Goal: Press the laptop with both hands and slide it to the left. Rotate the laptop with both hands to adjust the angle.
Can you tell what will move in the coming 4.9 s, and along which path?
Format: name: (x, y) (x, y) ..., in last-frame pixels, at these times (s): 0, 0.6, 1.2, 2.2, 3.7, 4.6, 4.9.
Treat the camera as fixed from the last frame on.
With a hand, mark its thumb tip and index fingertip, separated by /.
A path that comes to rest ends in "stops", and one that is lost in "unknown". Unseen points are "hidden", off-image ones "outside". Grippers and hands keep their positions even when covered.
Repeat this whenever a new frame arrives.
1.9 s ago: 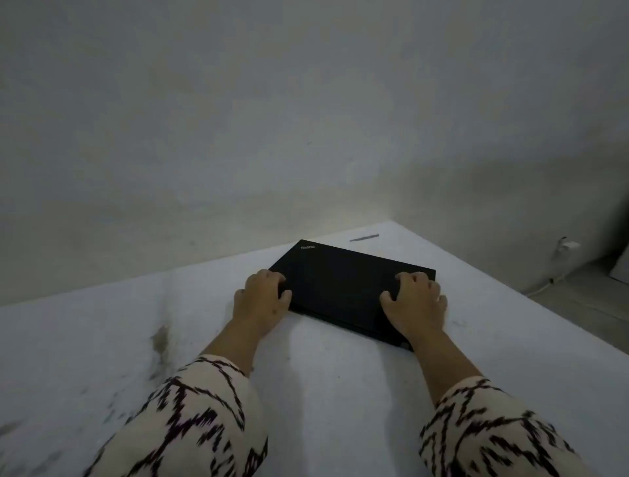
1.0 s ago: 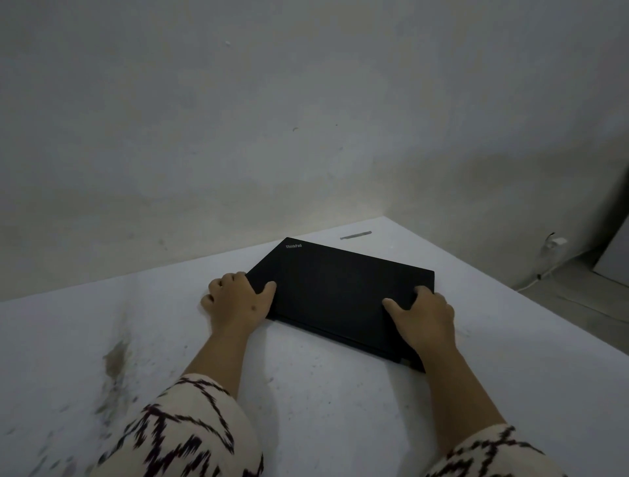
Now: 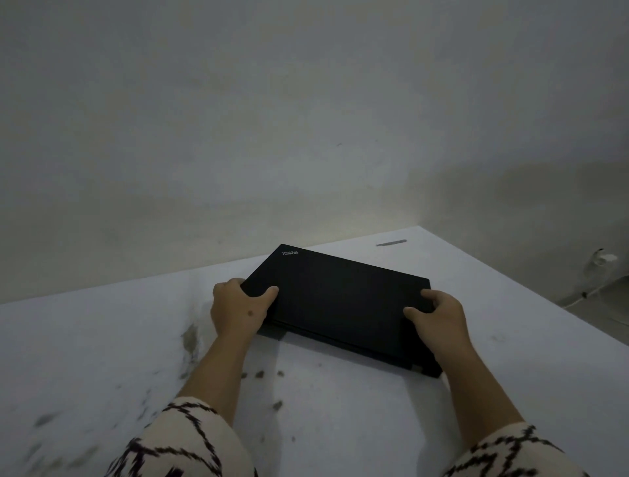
black ThinkPad laptop: (339, 300) (244, 345) (175, 399) (170, 405) (149, 420) (157, 414) (160, 415)
left hand: (273, 283)/(254, 289) (147, 340)/(116, 347) (51, 408)/(16, 421) (51, 414)/(17, 425) (94, 460)/(46, 444) (112, 457)/(77, 420) (100, 454)/(85, 411)
right hand: (405, 306)/(423, 289) (334, 344)/(349, 314) (281, 385)/(300, 345) (276, 391)/(291, 351) (256, 408)/(260, 398) (259, 362)/(278, 361) (261, 374)/(284, 364)

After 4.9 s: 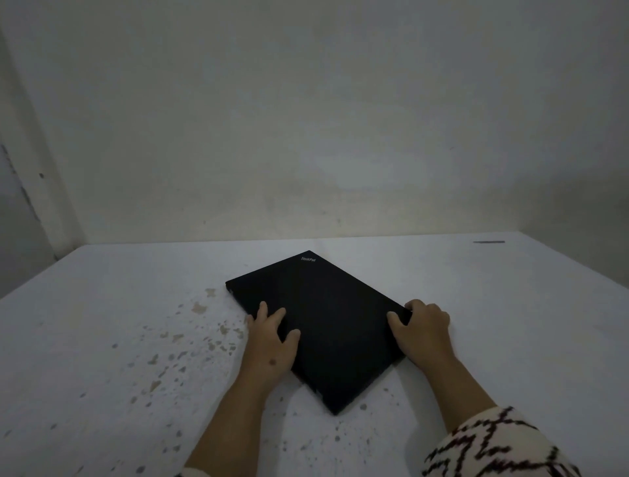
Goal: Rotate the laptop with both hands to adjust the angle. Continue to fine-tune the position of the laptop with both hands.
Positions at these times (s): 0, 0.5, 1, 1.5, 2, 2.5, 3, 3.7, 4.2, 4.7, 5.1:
black ThinkPad laptop: (322, 316) (317, 318) (312, 321) (301, 322) (297, 321) (298, 322) (295, 324) (282, 323) (278, 320) stops
left hand: (294, 324)/(279, 301) (376, 391)/(305, 323) (348, 396)/(303, 325) (295, 403)/(283, 325) (282, 396)/(242, 315) (291, 399)/(242, 315) (266, 400)/(233, 305) (225, 378)/(212, 316) (273, 353)/(207, 342) (276, 350)/(217, 340) (275, 349)/(218, 340)
right hand: (391, 306)/(404, 307) (392, 314)/(402, 326) (389, 324)/(397, 333) (372, 338)/(384, 330) (356, 343)/(365, 342) (357, 333)/(369, 356) (346, 343)/(353, 356) (314, 358)/(323, 370) (328, 328)/(340, 309) (331, 287)/(341, 292) (326, 275)/(340, 276)

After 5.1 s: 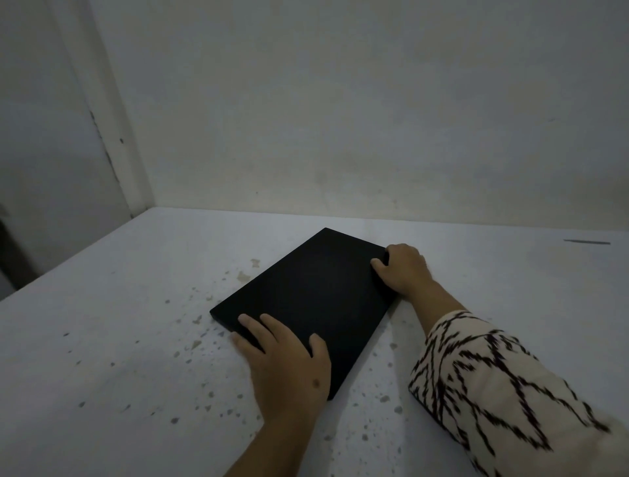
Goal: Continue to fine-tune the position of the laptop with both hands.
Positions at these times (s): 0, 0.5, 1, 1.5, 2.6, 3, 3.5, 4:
black ThinkPad laptop: (316, 297) (317, 297) (340, 299) (340, 304) (355, 309) (353, 316) (347, 317) (347, 319)
left hand: (309, 329)/(255, 311) (303, 330)/(249, 308) (293, 319)/(259, 292) (296, 322)/(247, 300) (294, 311)/(269, 276) (287, 312)/(264, 272) (280, 311)/(263, 273) (279, 311)/(262, 281)
right hand: (372, 258)/(387, 262) (373, 256)/(389, 261) (406, 270)/(423, 278) (411, 275)/(434, 281) (433, 308)/(469, 322) (431, 318)/(469, 333) (430, 327)/(471, 340) (432, 327)/(475, 343)

